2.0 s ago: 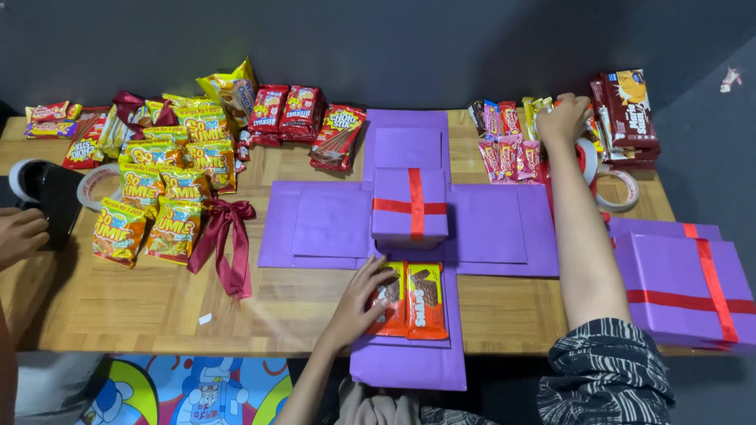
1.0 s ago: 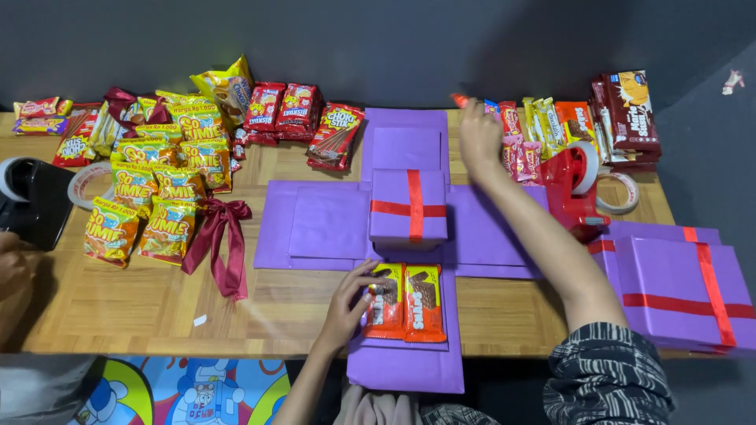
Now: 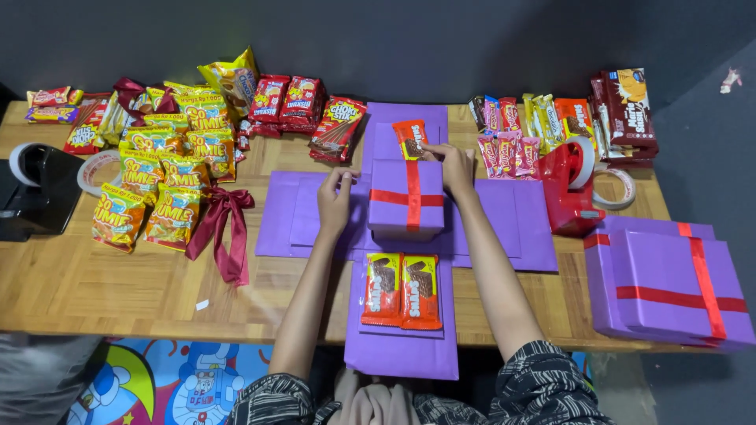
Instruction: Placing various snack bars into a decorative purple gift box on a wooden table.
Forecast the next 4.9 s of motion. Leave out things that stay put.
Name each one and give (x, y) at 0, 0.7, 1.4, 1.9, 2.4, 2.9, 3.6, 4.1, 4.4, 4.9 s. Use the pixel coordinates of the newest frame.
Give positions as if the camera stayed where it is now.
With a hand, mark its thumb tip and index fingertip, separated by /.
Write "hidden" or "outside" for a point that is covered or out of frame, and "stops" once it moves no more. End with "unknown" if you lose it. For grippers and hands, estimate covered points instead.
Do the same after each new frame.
orange Snaps snack packet: (411, 139) (398, 141) stops
orange Snaps snack packet: (574, 118) (574, 118) (574, 118) (574, 118) (574, 118) (574, 118) (575, 102) (537, 60) (440, 117) (432, 136)
left hand: (348, 173)/(357, 176) (383, 153)/(384, 147) (388, 156)/(383, 143) stops
right hand: (423, 155)/(420, 144) (407, 156)/(408, 150) (400, 163)/(401, 149) (400, 162)/(400, 151) (501, 100)/(497, 95) (571, 111)/(575, 115) (571, 112)/(575, 113) (549, 77)/(548, 73) (456, 131)/(453, 126) (445, 155)/(440, 141)

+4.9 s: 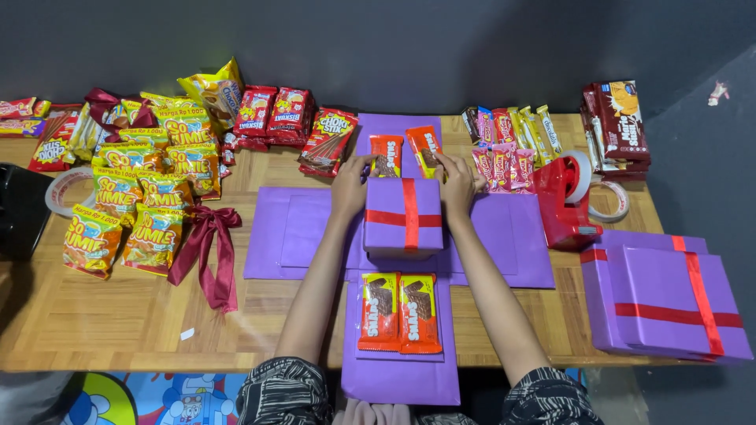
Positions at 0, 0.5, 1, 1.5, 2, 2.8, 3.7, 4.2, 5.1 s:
right hand: (439, 168)/(433, 154) (421, 167)/(424, 153) (421, 169)/(423, 154) (419, 170)/(419, 155) (446, 164)/(441, 152) (423, 169)/(427, 154) stops

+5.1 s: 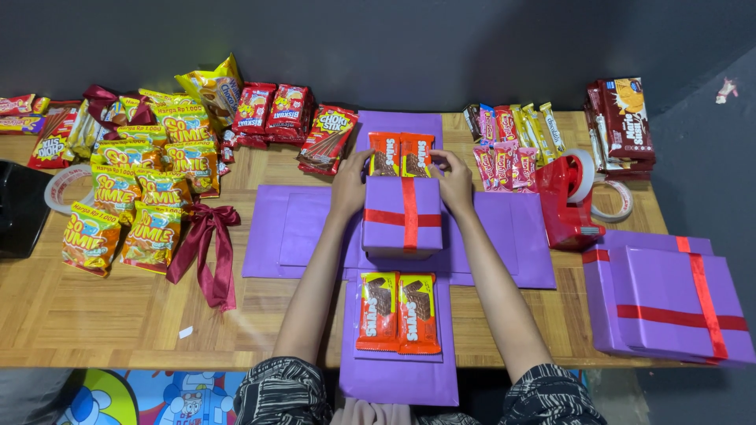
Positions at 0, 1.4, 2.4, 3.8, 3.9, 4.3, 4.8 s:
left hand: (383, 172)/(374, 149) (366, 166)/(370, 150) (362, 165)/(368, 148) (363, 164)/(370, 149) (363, 164)/(370, 149) (362, 164)/(369, 150) (339, 162)/(351, 152)
right hand: (428, 167)/(429, 152) (457, 191)/(458, 174) (582, 214)/(586, 215) (587, 233)/(592, 237) (586, 235)/(592, 238) (589, 251)/(595, 252) (497, 156)/(502, 151)

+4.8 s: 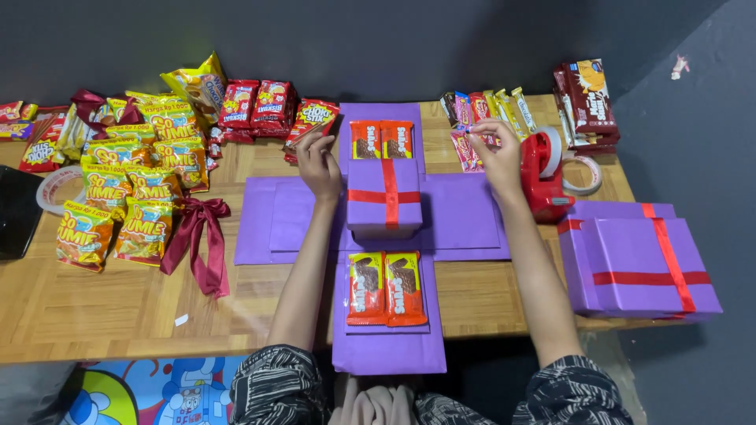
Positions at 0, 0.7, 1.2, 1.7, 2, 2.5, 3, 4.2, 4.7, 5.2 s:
left hand: (322, 149)/(333, 138) (362, 112)/(365, 107) (362, 111)/(364, 113) (369, 116)/(377, 126) (375, 138)/(370, 113) (391, 159)/(377, 124) stops
right hand: (469, 134)/(473, 129) (392, 104)/(391, 67) (391, 114)/(396, 71) (387, 124)/(389, 120) (388, 129)/(386, 126) (380, 136)/(381, 137) (380, 143)/(383, 141) (380, 143)/(386, 145) stops

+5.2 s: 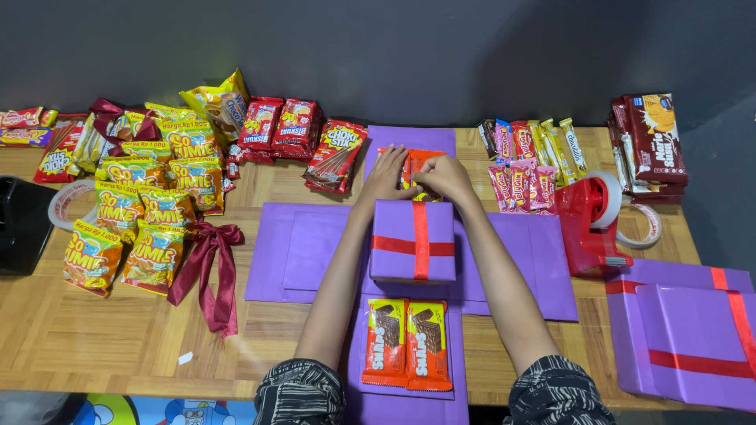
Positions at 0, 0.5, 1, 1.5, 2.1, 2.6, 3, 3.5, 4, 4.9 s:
left hand: (421, 192)/(408, 152) (420, 194)/(409, 152) (421, 194)/(409, 152) (421, 193)/(409, 152) (419, 195)/(409, 153) (422, 194)/(409, 152) (386, 172)/(394, 165) (372, 198)/(379, 188) (382, 199)/(381, 186) (377, 199)/(387, 179)
right hand: (411, 179)/(419, 182) (410, 179)/(421, 182) (409, 180)/(420, 182) (417, 178)/(430, 174) (407, 176)/(426, 178) (423, 161)/(432, 173) (446, 170)/(449, 179) (447, 211)/(441, 203) (448, 214)/(440, 204) (611, 243)/(612, 243)

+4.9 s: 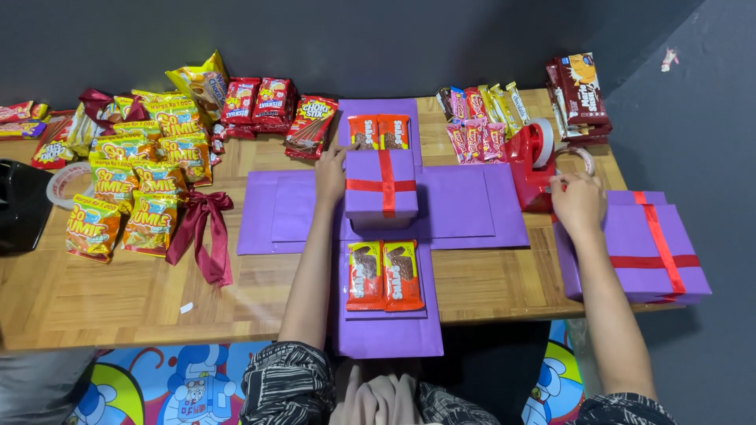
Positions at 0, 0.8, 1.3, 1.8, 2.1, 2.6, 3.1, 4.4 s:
left hand: (349, 164)/(357, 146) (353, 164)/(358, 146) (351, 164)/(358, 147) (353, 163)/(358, 146) (351, 164)/(358, 146) (343, 161)/(350, 139) (337, 149)/(341, 136) (395, 141)/(395, 112)
right hand: (554, 181)/(555, 182) (556, 186)/(560, 189) (557, 197)/(560, 199) (555, 197)/(559, 201) (546, 210)/(550, 214) (482, 208)/(485, 204) (422, 157)/(423, 121) (410, 112)/(407, 89)

